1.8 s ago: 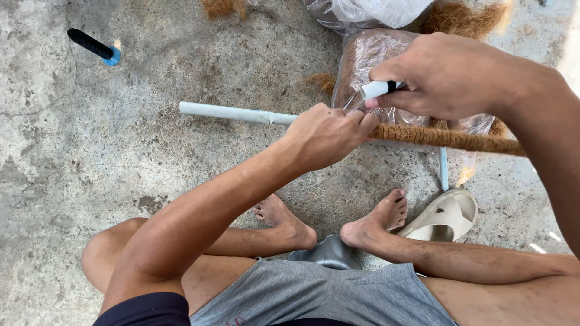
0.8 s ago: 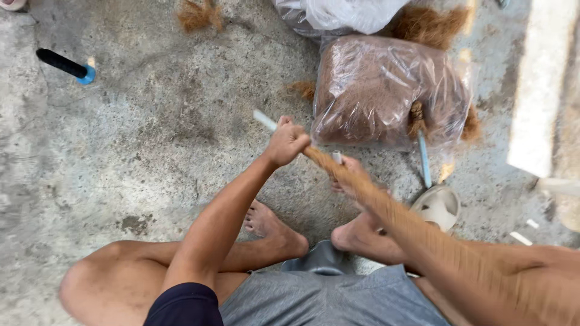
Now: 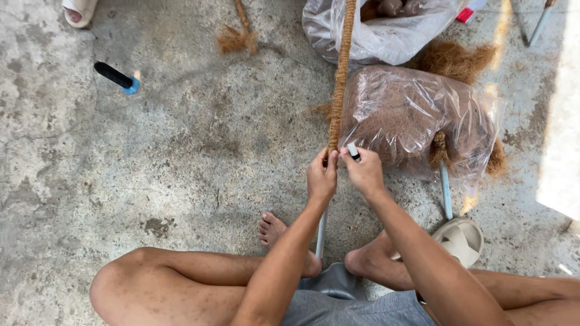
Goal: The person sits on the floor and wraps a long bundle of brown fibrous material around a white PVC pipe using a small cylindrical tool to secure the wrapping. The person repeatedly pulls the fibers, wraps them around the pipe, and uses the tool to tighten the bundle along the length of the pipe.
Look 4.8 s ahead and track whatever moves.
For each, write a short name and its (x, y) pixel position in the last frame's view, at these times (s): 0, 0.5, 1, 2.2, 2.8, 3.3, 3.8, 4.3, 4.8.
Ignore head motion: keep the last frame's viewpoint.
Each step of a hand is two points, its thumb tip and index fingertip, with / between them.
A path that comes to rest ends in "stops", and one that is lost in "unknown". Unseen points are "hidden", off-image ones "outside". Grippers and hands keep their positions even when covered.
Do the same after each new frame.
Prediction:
long PVC pipe wrapped in brown fiber: (337, 113) (387, 123) (399, 240) (331, 101) (340, 109) (320, 95) (340, 55) outside outside
small white tube spool with black thread: (353, 152) (340, 149) (371, 170) (353, 144) (352, 153) (348, 161) (373, 128) outside (556, 39)
left hand: (335, 153)/(335, 154) (340, 158)/(333, 158) (354, 213)/(353, 199) (329, 146)/(341, 150) (341, 161)/(334, 162) (324, 106)/(326, 96) (314, 46)/(304, 25) (338, 53)/(337, 44) (315, 52)/(313, 47)
right hand: (341, 150)/(340, 154) (341, 160)/(348, 157) (364, 190)/(372, 195) (341, 143)/(336, 145) (338, 153)/(337, 164) (334, 161)/(329, 168) (354, 129)/(361, 143) outside/(548, 51) (522, 34)/(508, 24)

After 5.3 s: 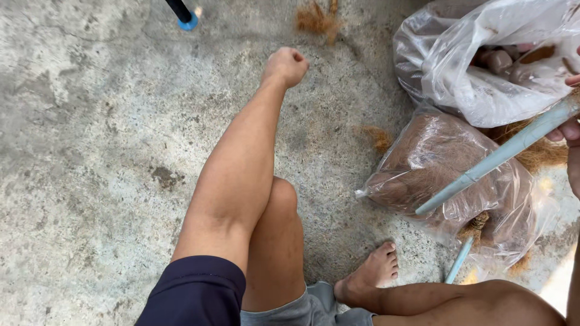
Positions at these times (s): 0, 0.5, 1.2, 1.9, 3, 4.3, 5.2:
long PVC pipe wrapped in brown fiber: (553, 118) (520, 112) (538, 106) outside (540, 19) (548, 24) (574, 39)
small white tube spool with black thread: hidden hidden outside (534, 58) (538, 99) (547, 93) outside
small tuft of brown coconut fiber: (376, 138) (376, 138) (392, 130) (489, 21) (470, 111) (494, 73) (523, 95)
left hand: (306, 67)/(305, 68) (321, 81)/(315, 80) (389, 144)/(369, 143) (424, 43)/(420, 32) (445, 93)/(452, 78) (460, 64)/(455, 50) (483, 89)/(477, 82)
right hand: (570, 109)/(562, 99) (539, 86)/(529, 80) (559, 92)/(549, 111) (508, 58)/(489, 67) (505, 93)/(484, 96) (519, 84)/(497, 86) (553, 82)/(528, 95)

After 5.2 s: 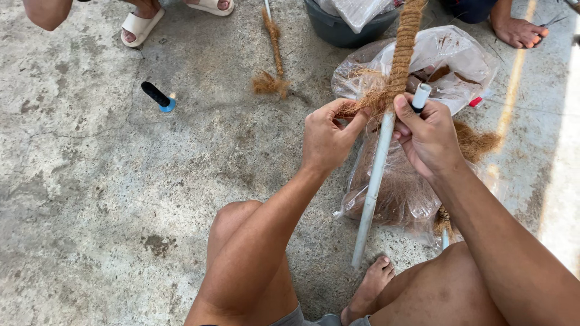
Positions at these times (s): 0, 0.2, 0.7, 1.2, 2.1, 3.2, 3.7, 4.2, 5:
long PVC pipe wrapped in brown fiber: (400, 72) (413, 68) (382, 80) (379, 79) (397, 72) (365, 73) (385, 74) (382, 79) (373, 67)
small white tube spool with black thread: (420, 100) (430, 98) (406, 113) (407, 112) (421, 114) (391, 118) (410, 111) (407, 111) (398, 105)
small tuft of brown coconut fiber: (370, 100) (378, 100) (360, 103) (353, 105) (363, 114) (337, 88) (344, 100) (345, 109) (337, 101)
left hand: (368, 110)/(365, 108) (372, 116)/(362, 107) (358, 102)/(359, 97) (368, 113)/(374, 95) (363, 105)/(357, 75) (341, 87)/(338, 82) (346, 102)/(352, 76) (352, 110)/(362, 98) (355, 109)/(359, 100)
right hand: (402, 97)/(394, 108) (410, 95)/(402, 106) (386, 113)/(379, 120) (391, 117)/(376, 119) (405, 115)/(390, 121) (374, 122)/(358, 127) (389, 115)/(372, 118) (387, 116)/(371, 115) (380, 110)/(366, 117)

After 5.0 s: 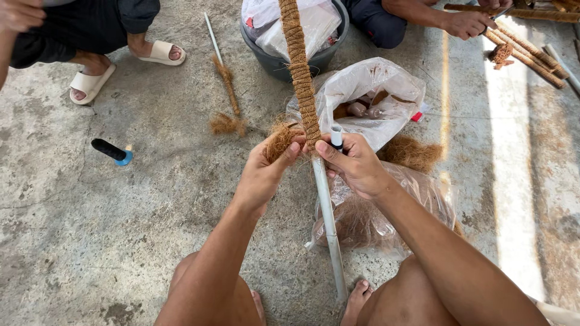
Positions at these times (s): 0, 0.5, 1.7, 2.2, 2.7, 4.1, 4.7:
long PVC pipe wrapped in brown fiber: (307, 109) (305, 109) (313, 120) (316, 122) (321, 119) (347, 105) (340, 107)
small white tube spool with black thread: (336, 139) (332, 138) (343, 138) (347, 140) (345, 145) (359, 132) (353, 134)
small tuft of brown coconut fiber: (283, 141) (287, 132) (299, 150) (298, 153) (294, 142) (221, 128) (299, 144)
left hand: (299, 147)/(303, 137) (295, 134)/(300, 119) (284, 144)/(295, 131) (293, 143)/(299, 132) (289, 137)/(297, 130) (214, 123)/(220, 115) (297, 142)/(302, 133)
right hand: (320, 145)/(310, 152) (318, 143)/(313, 151) (330, 144)/(324, 151) (331, 148)/(328, 155) (327, 148)/(328, 153) (337, 138)/(345, 150) (331, 141)/(337, 150)

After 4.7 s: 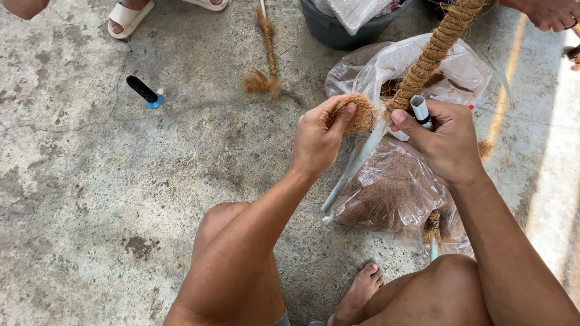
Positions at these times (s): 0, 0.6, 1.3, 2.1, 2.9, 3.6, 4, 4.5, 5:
long PVC pipe wrapped in brown fiber: (415, 80) (407, 84) (407, 87) (402, 85) (408, 86) (414, 101) (399, 92) (368, 85) (370, 147)
small white tube spool with black thread: (421, 113) (414, 118) (419, 112) (411, 110) (418, 109) (431, 120) (459, 107) (416, 121) (379, 158)
small tuft of brown coconut fiber: (353, 114) (351, 118) (357, 116) (368, 122) (379, 120) (380, 124) (366, 125) (334, 114) hidden
left hand: (353, 111)/(360, 103) (351, 114)/(358, 107) (363, 113)/(370, 105) (372, 119)/(376, 102) (384, 116)/(386, 116) (398, 128)/(385, 119) (395, 124)/(383, 133) (353, 113)/(346, 119) (357, 151)/(348, 149)
right hand: (394, 116)/(396, 128) (387, 121)/(390, 132) (389, 116)/(392, 125) (385, 110)/(383, 111) (396, 111)/(393, 116) (406, 122)/(412, 111) (434, 100)/(430, 114) (388, 118)/(391, 135) (362, 168)/(376, 163)

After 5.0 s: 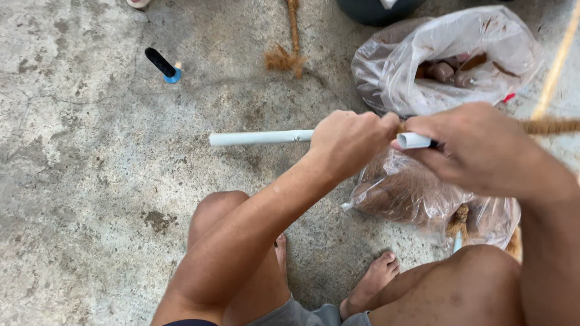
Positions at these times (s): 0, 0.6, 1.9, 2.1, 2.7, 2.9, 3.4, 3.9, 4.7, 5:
long PVC pipe wrapped in brown fiber: (403, 127) (428, 204) (318, 110) (329, 133) (322, 161) (320, 162) (324, 166) (326, 166) (334, 170) (340, 144)
small white tube spool with black thread: (418, 141) (414, 142) (327, 148) (330, 169) (324, 187) (325, 186) (327, 184) (329, 186) (335, 191) (361, 162)
left hand: (388, 131)/(377, 129) (385, 177)/(384, 175) (314, 152)/(313, 157) (320, 173)/(323, 173) (314, 185)/(314, 184) (315, 186)/(312, 187) (306, 190)/(316, 191) (313, 200)/(312, 188) (316, 195)/(323, 204) (332, 171)/(335, 172)
right hand: (397, 152)/(413, 146) (401, 163)/(424, 171) (312, 147)/(313, 149) (315, 169)/(312, 162) (308, 185)/(311, 190) (309, 185)/(311, 188) (312, 185)/(317, 193) (315, 187)/(317, 192) (323, 190)/(327, 199) (352, 160)/(348, 172)

